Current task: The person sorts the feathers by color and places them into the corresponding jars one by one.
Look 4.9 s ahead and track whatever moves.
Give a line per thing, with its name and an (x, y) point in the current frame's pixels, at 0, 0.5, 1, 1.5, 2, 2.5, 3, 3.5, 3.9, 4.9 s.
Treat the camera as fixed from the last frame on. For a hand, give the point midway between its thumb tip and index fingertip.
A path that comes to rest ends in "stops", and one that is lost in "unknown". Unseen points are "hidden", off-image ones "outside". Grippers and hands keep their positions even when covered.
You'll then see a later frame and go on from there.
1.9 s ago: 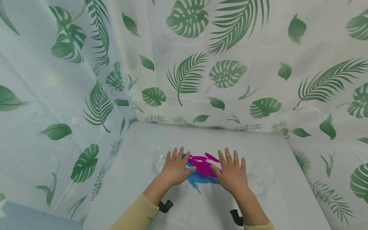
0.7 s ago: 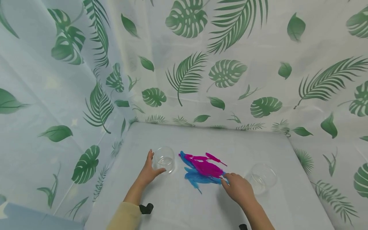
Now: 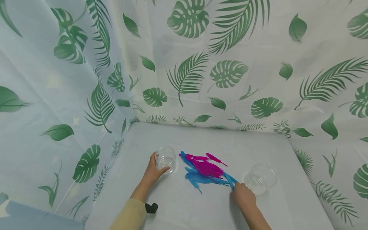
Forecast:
blue feather: (229, 180) (231, 179) (223, 167) (188, 141) (170, 150) (164, 159) (164, 162) stops
right hand: (241, 192) (244, 192) (237, 173) (205, 142) (184, 148) (175, 155) (175, 155) (223, 156) (239, 179) (247, 184)

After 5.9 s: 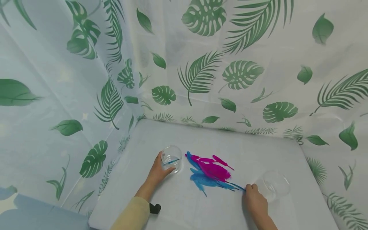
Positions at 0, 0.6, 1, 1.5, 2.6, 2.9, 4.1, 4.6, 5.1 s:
blue feather: (235, 185) (234, 171) (224, 155) (177, 153) (171, 163) stops
right hand: (253, 190) (251, 177) (240, 157) (193, 150) (181, 157) (188, 151) (240, 187) stops

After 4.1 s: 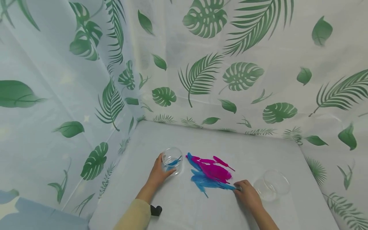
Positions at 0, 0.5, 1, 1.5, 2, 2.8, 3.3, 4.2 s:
blue feather: (227, 187) (226, 186) (225, 186) (225, 181) (219, 150) (200, 144) (184, 149) (172, 163)
right hand: (240, 188) (241, 189) (241, 188) (240, 179) (235, 153) (216, 145) (199, 147) (180, 157)

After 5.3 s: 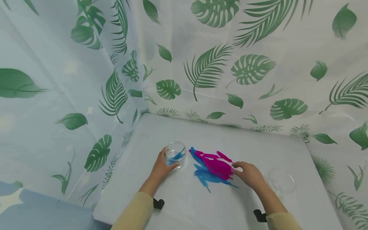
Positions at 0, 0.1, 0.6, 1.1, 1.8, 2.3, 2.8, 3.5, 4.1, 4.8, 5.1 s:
blue feather: (224, 181) (224, 181) (224, 181) (221, 182) (222, 182) (223, 180) (223, 163) (203, 142) (178, 148) (176, 157) (176, 157)
right hand: (237, 168) (239, 175) (237, 184) (236, 185) (238, 185) (239, 182) (240, 167) (219, 143) (192, 147) (185, 152) (186, 152)

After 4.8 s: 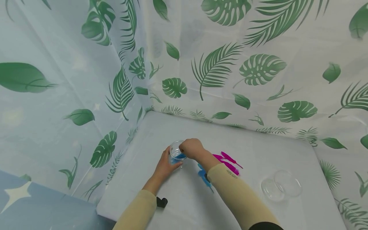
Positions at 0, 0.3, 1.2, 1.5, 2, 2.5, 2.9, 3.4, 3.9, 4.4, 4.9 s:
blue feather: (218, 182) (218, 182) (218, 182) (218, 182) (218, 182) (219, 182) (221, 184) (222, 165) (198, 144) (182, 150) (181, 156)
right hand: (189, 152) (190, 152) (238, 178) (233, 187) (234, 187) (235, 187) (237, 188) (240, 166) (216, 143) (197, 147) (190, 152)

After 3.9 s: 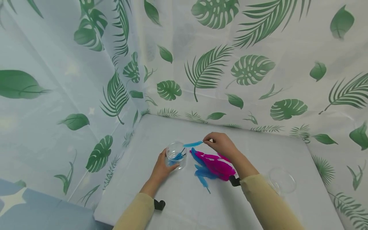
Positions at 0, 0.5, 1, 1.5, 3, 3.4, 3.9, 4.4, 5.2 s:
blue feather: (194, 144) (178, 151) (177, 157) (178, 156) (178, 156) hidden hidden hidden hidden
blue feather: (204, 183) (204, 183) (204, 183) (204, 183) (201, 182) (203, 180) (201, 183) (201, 166) (178, 147)
right hand: (211, 142) (192, 147) (186, 153) (189, 149) (218, 186) (218, 187) (216, 187) (218, 171) (196, 147)

